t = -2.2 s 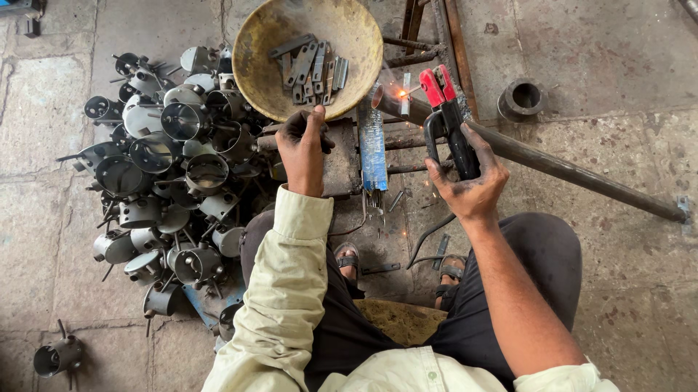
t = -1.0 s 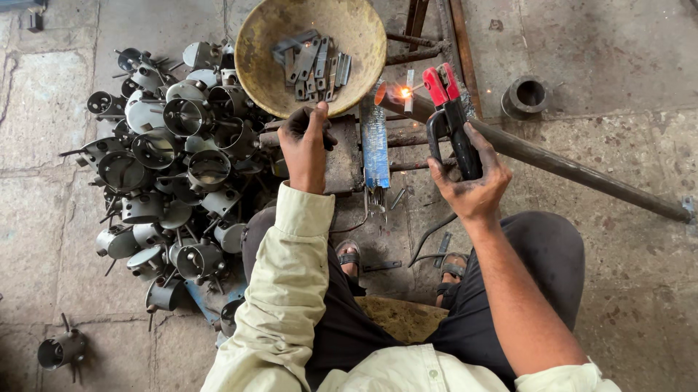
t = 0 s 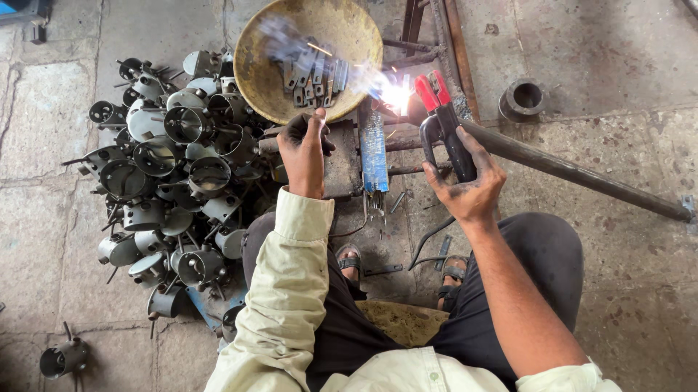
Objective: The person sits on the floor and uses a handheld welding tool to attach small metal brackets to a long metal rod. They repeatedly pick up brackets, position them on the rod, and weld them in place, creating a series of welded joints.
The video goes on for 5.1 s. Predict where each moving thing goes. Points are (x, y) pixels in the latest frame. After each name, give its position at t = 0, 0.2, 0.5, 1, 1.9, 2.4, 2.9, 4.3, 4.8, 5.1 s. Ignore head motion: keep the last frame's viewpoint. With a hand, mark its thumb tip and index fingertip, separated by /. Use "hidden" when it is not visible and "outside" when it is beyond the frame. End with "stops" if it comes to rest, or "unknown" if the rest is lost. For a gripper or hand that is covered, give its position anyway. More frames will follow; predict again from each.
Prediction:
red and black electrode holder: (448, 124) (448, 125) (455, 121) (447, 123) (581, 351) (605, 390) outside hidden hidden hidden
long dark metal pipe with end brackets: (531, 157) (531, 157) (531, 157) (531, 157) (531, 157) (512, 168) (484, 194) hidden hidden hidden
left hand: (319, 110)/(323, 130) (320, 108)/(323, 132) (320, 109)/(323, 133) (318, 109)/(324, 131) (458, 149)/(448, 152) (454, 137)/(430, 134) (451, 178)/(392, 168) (434, 204)/(433, 191) (438, 207)/(437, 193) (428, 214)/(427, 199)
right hand: (426, 164)/(461, 129) (426, 165)/(460, 129) (431, 166)/(466, 130) (425, 164)/(459, 128) (628, 352)/(598, 330) (661, 296)/(654, 293) (564, 198)/(555, 210) unknown

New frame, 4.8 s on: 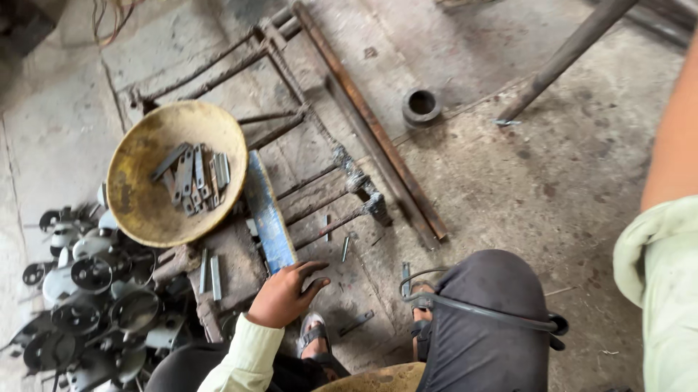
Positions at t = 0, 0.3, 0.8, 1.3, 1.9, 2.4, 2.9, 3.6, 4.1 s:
long grey-brown metal pipe: (362, 136) (362, 136) (357, 128) (334, 113) (308, 175) (258, 205) (247, 197) (197, 174) (199, 165)
left hand: (327, 282)/(325, 264) (321, 294)/(319, 274) (321, 296)/(320, 267) (325, 296)/(320, 274) (321, 286)/(313, 275) (305, 286)/(292, 274) (314, 282)/(299, 267) (311, 230)/(300, 214) unknown

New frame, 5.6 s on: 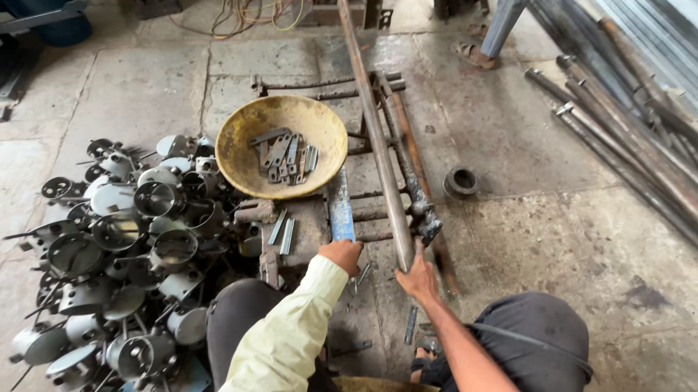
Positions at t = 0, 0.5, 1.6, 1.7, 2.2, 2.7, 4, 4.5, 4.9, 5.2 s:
long grey-brown metal pipe: (373, 125) (377, 142) (372, 140) (370, 141) (378, 140) (381, 152) (375, 162) (370, 140) (373, 148) (375, 156)
left hand: (356, 271)/(356, 251) (357, 270)/(353, 248) (340, 268)/(335, 239) (339, 267)/(335, 239) (274, 189)/(266, 181) (264, 172)/(262, 171) (269, 172)/(253, 170) (322, 235)/(307, 236) (324, 238)/(315, 236) (326, 239)/(316, 239)
right hand: (397, 271)/(422, 240) (417, 250)/(432, 243) (387, 259)/(392, 259) (386, 258)/(391, 258) (391, 266)/(401, 258) (391, 272)/(402, 264) (407, 261)/(420, 252) (375, 250)/(410, 245) (374, 255)/(405, 249) (376, 257)/(409, 250)

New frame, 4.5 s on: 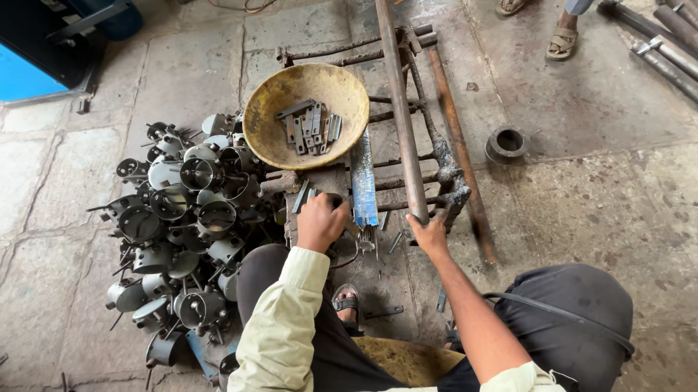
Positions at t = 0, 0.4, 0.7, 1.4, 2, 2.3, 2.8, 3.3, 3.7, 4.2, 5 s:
long grey-brown metal pipe: (399, 100) (401, 110) (403, 119) (418, 129) stops
flat metal bracket strip: hidden (355, 222) (356, 222) (420, 230) (428, 250) stops
left hand: (346, 206)/(332, 207) (348, 208)/(340, 206) (350, 210)/(341, 209) (398, 234)/(394, 237) (397, 257)/(402, 246) (399, 255)/(401, 245) (401, 257)/(399, 251) (402, 260)/(399, 250) stops
right hand: (407, 217)/(446, 211) (406, 222)/(440, 215) (408, 224)/(444, 217) (446, 232)/(451, 209) (448, 259)/(450, 245) (447, 258)/(449, 246) (449, 259)/(451, 247) (448, 257)/(450, 240) (617, 281)/(623, 283) (604, 364)/(589, 370) outside

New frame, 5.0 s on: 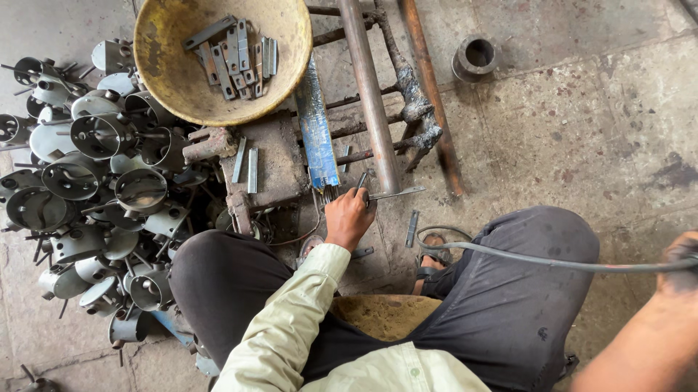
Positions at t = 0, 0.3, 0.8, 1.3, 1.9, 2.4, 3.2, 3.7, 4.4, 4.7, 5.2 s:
red and black electrode holder: (687, 261) (684, 234) (448, 222) (440, 222) (439, 222) (440, 220) (456, 215) (457, 214) (451, 216) (451, 215) (454, 206)
right hand: (673, 239)/(675, 231) (673, 220)/(675, 210) (425, 254)/(459, 208) (421, 254)/(448, 208) (423, 253)/(448, 207) (423, 252)/(447, 207) (438, 243)/(465, 206) (436, 243)/(470, 205) (431, 246)/(457, 205) (432, 244)/(459, 204) (434, 241)/(467, 208)

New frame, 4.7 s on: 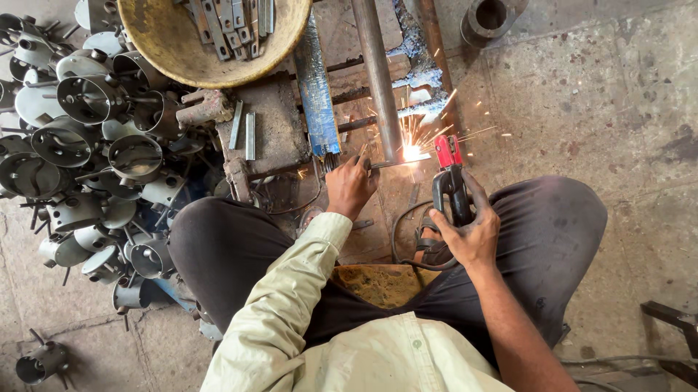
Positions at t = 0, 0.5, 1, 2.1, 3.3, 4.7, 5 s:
red and black electrode holder: (455, 182) (459, 172) (422, 181) (416, 178) (416, 175) (451, 171) (450, 168)
flat metal bracket strip: (399, 161) (398, 164) (384, 164) (385, 163) (385, 158) (402, 152) (402, 152)
left hand: (374, 175)/(367, 159) (373, 170)/(366, 165) (367, 171)/(361, 166) (366, 177)/(361, 164) (370, 170)/(362, 161) (351, 133)/(330, 140) (351, 133)/(328, 127)
right hand: (434, 211)/(463, 170) (436, 208)/(472, 174) (410, 219)/(434, 177) (408, 215)/(428, 175) (407, 211)/(429, 172) (428, 206)/(458, 165) (432, 204)/(460, 164)

